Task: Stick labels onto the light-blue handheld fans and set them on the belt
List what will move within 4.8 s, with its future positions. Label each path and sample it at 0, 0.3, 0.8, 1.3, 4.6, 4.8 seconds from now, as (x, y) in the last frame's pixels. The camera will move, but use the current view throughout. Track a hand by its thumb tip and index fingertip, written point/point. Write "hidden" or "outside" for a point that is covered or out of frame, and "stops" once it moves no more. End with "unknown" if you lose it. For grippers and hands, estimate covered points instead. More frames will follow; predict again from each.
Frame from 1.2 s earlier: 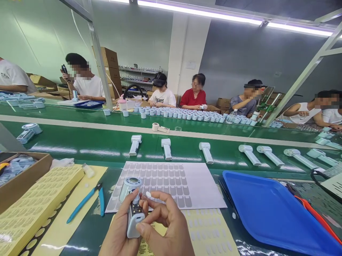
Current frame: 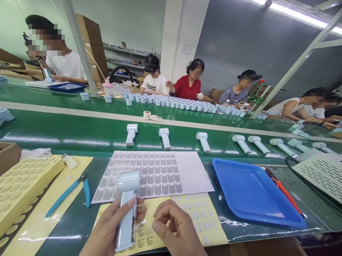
light-blue handheld fan: (127, 208) (134, 203) (133, 195) (132, 177) (120, 134) (120, 134)
light-blue handheld fan: (4, 116) (4, 116) (4, 116) hidden hidden (109, 198)
left hand: (139, 199)/(139, 198) (132, 187)/(140, 186) (131, 184)/(136, 180) (139, 193)/(136, 177) unknown
right hand: (150, 223)/(154, 227) (138, 225)/(141, 227) (136, 218)/(139, 220) (153, 180)/(153, 188) (121, 219)/(132, 188) (123, 217)/(133, 186)

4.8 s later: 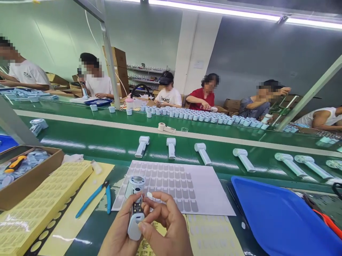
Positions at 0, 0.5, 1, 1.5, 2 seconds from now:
light-blue handheld fan: (136, 206) (135, 207) (135, 210) (133, 224) hidden
left hand: (142, 195)/(138, 198) (142, 194)/(139, 197) (140, 206)/(144, 199) (144, 226)/(145, 217) unknown
right hand: (142, 228)/(150, 197) (143, 228)/(148, 198) (154, 219)/(166, 191) (165, 255)/outside (155, 237)/(157, 241)

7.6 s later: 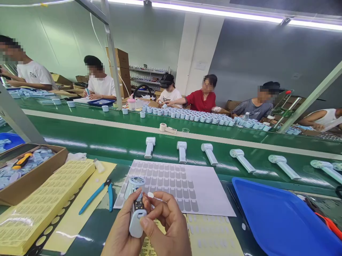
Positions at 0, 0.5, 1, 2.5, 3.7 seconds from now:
light-blue handheld fan: (137, 206) (136, 207) (137, 206) (137, 206) (141, 167)
left hand: (141, 195)/(140, 197) (141, 193)/(139, 197) (142, 196)/(140, 196) (135, 195)/(139, 190) (146, 173)/(144, 167)
right hand: (142, 222)/(151, 199) (141, 222)/(151, 199) (138, 229)/(153, 192) (141, 226)/(143, 229) unknown

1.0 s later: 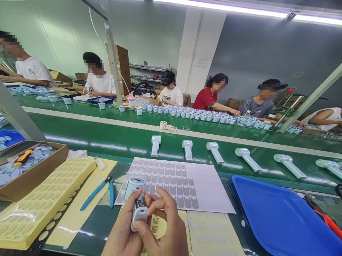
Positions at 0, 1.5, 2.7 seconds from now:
light-blue handheld fan: (137, 203) (138, 203) (141, 164)
left hand: (142, 193)/(141, 193) (136, 192)/(139, 187) (146, 171)/(145, 164)
right hand: (139, 225)/(153, 189) (142, 222)/(144, 225) unknown

